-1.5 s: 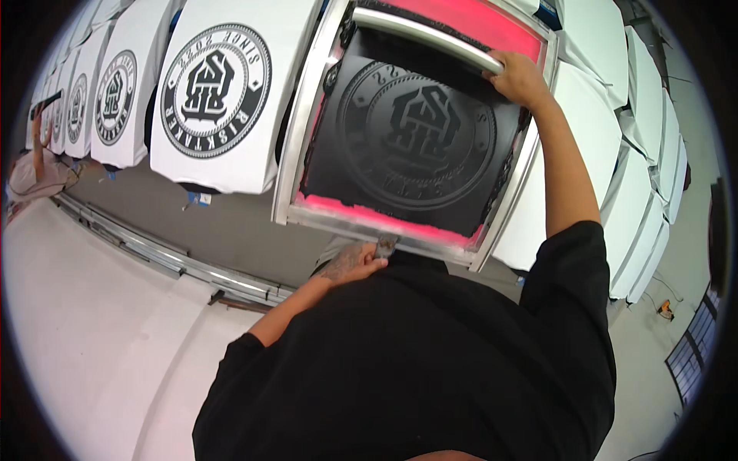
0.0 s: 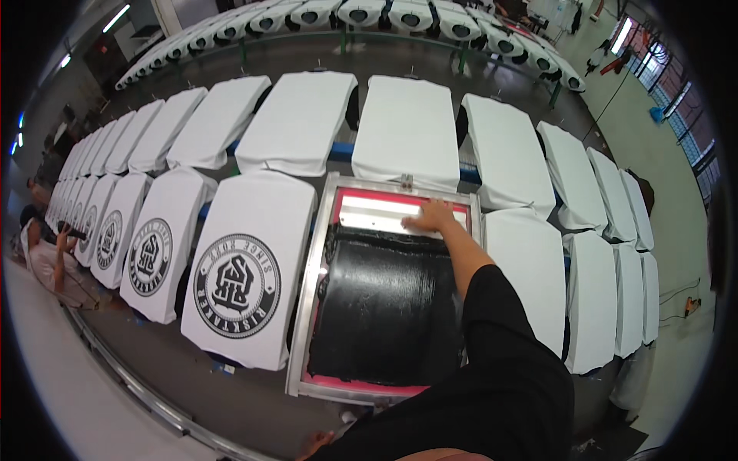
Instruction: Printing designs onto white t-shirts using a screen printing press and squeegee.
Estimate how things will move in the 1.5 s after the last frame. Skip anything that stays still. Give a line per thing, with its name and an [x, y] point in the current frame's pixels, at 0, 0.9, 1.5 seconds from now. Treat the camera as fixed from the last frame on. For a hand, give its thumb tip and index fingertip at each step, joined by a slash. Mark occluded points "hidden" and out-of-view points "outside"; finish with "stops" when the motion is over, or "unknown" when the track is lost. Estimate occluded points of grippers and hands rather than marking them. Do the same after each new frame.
metal-handled squeegee: [394, 217] [306, 317] hidden
left hand: [335, 430]/[326, 438] [221, 451]/[229, 454] [186, 451]/[194, 455]
right hand: [402, 225]/[424, 209] [238, 360]/[246, 343] [131, 372]/[130, 361]

